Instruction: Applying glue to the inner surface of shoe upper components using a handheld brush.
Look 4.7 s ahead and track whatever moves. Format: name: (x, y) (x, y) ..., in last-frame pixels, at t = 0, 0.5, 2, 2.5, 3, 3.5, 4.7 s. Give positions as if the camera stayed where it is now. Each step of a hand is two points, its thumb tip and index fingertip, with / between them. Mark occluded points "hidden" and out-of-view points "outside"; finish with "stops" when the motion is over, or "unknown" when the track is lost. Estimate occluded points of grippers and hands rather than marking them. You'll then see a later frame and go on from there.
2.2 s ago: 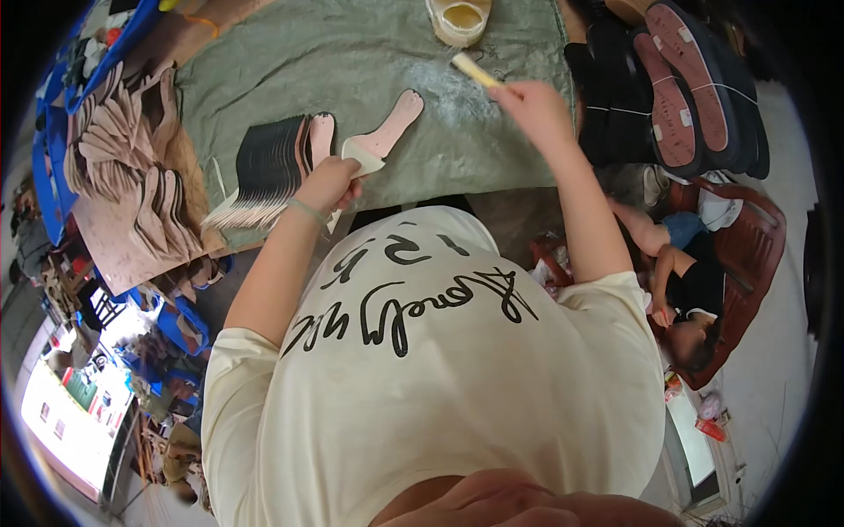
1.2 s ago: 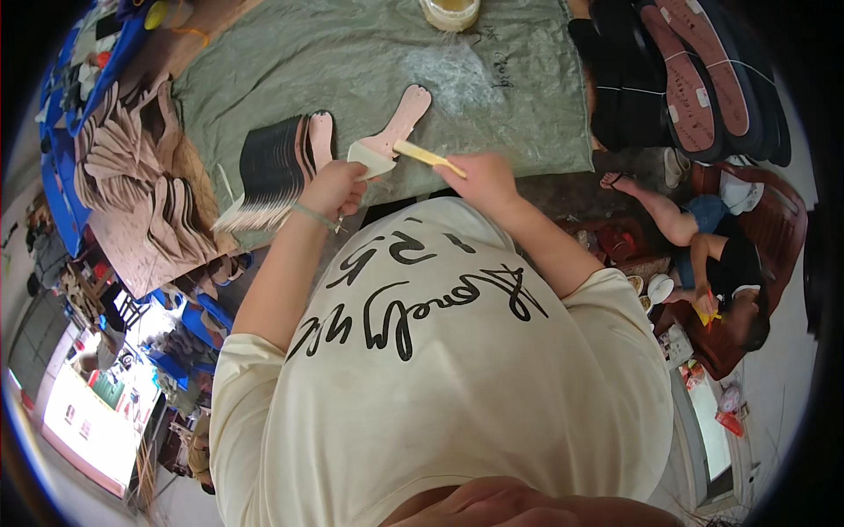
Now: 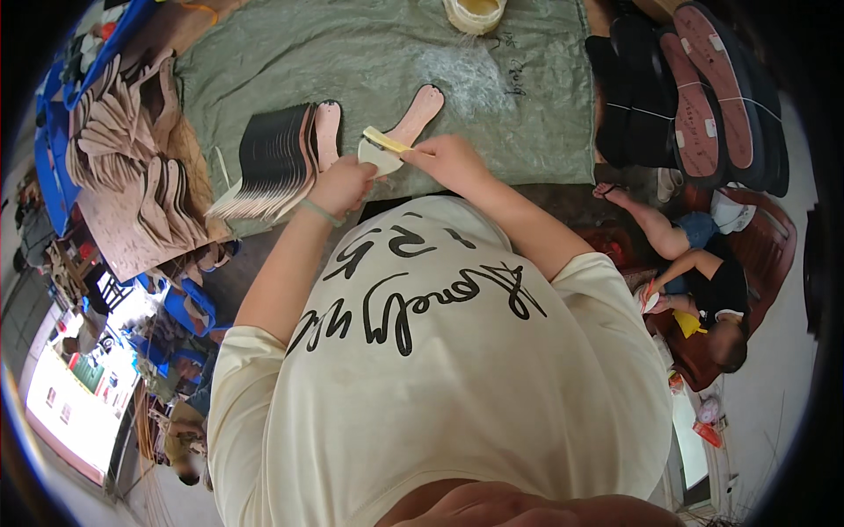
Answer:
yellow-handled glue brush: (390, 144) (500, 75) (541, 75) (526, 34) (493, 6) (502, 24) (467, 109)
pink insole with cream pointed toe: (402, 133) (345, 125) (328, 153) stops
pink insole with cream pointed toe: hidden hidden hidden (201, 190) (341, 196) (413, 149) (406, 136)
left hand: (375, 167)/(384, 176) (284, 198)/(289, 199) (248, 193)/(244, 193) (187, 203)/(189, 205) (320, 205)/(323, 197) (396, 155)/(394, 153) (402, 162)/(386, 143)
right hand: (407, 157)/(417, 162) (507, 102)/(508, 99) (550, 103)/(549, 98) (536, 52)/(559, 69) (502, 9)/(528, 16) (514, 40)/(536, 46) (466, 132)/(473, 151)

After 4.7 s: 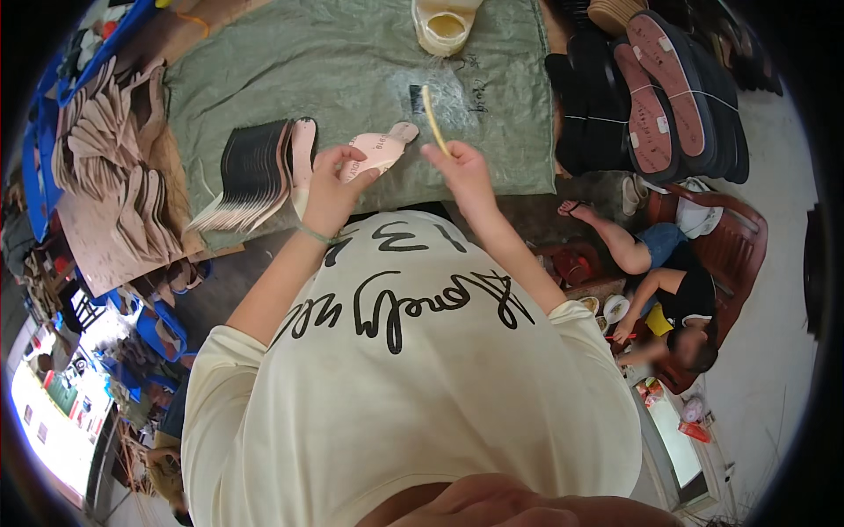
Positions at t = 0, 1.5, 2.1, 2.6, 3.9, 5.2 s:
yellow-handled glue brush: (434, 124) (452, 172) (595, 257) (483, 85) (433, 142) (431, 110)
pink insole with cream pointed toe: (377, 150) (419, 169) (408, 171) (379, 159) (362, 158) (372, 164)
left hand: (373, 174)/(359, 157) (410, 191)/(426, 166) (391, 194)/(409, 169) (374, 173)/(372, 157) (344, 177)/(352, 175) (357, 190)/(338, 183)
right hand: (433, 145)/(440, 164) (426, 195)/(442, 197) (558, 253)/(573, 262) (482, 111)/(505, 127) (442, 153)/(450, 174) (447, 125)/(470, 144)

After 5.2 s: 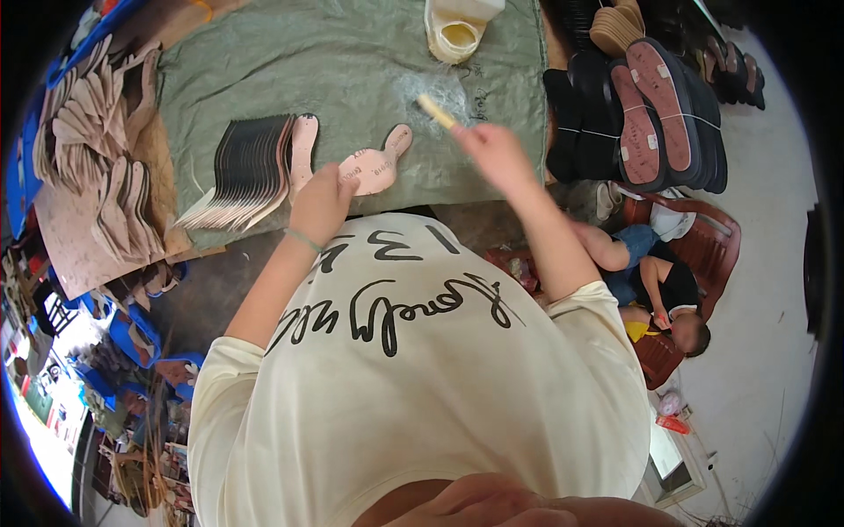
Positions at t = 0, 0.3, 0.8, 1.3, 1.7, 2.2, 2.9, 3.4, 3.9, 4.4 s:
yellow-handled glue brush: (440, 115) (480, 43) (470, 44) (414, 170) (393, 191) (394, 185) (436, 160) (425, 135) (371, 163) (385, 144)
pink insole with cream pointed toe: (376, 165) (368, 154) (349, 129) (366, 154) (366, 159) (368, 155) (370, 154) (368, 151) (374, 151) (376, 152)
left hand: (360, 190)/(339, 182) (343, 181)/(324, 157) (326, 159)/(307, 165) (347, 179)/(348, 194) (349, 178)/(351, 194) (357, 183)/(357, 191) (356, 187)/(357, 192) (352, 184)/(349, 190) stops
right hand: (456, 131)/(474, 150) (486, 47)/(508, 65) (482, 49)/(504, 57) (434, 179)/(443, 195) (406, 201)/(414, 210) (410, 194)/(424, 202) (442, 172)/(451, 187) (431, 146)/(443, 159) (384, 176)/(395, 187) (396, 156)/(411, 165)

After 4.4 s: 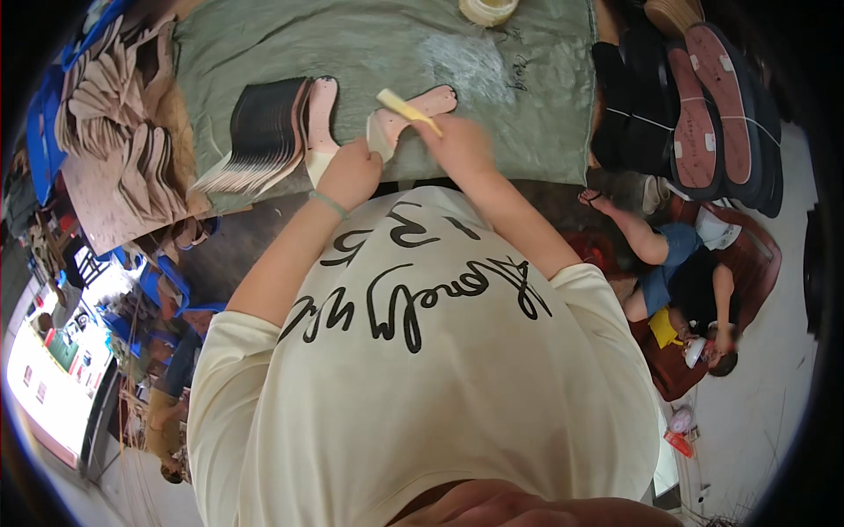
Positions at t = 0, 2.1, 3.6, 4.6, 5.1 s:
yellow-handled glue brush: (407, 111) (511, 3) (450, 121) (404, 132) (436, 134)
pink insole with cream pointed toe: (400, 119) (314, 119) stops
pink insole with cream pointed toe: hidden (251, 134) (388, 125) (381, 134) (381, 128)
left hand: (375, 152)/(369, 156) (206, 157)/(214, 167) (370, 139)/(369, 140) (360, 147)/(344, 145) (363, 141)/(355, 150)
right hand: (419, 124)/(436, 134) (519, 10)/(538, 23) (460, 139)/(467, 158) (417, 150)/(437, 162) (448, 160)/(457, 169)

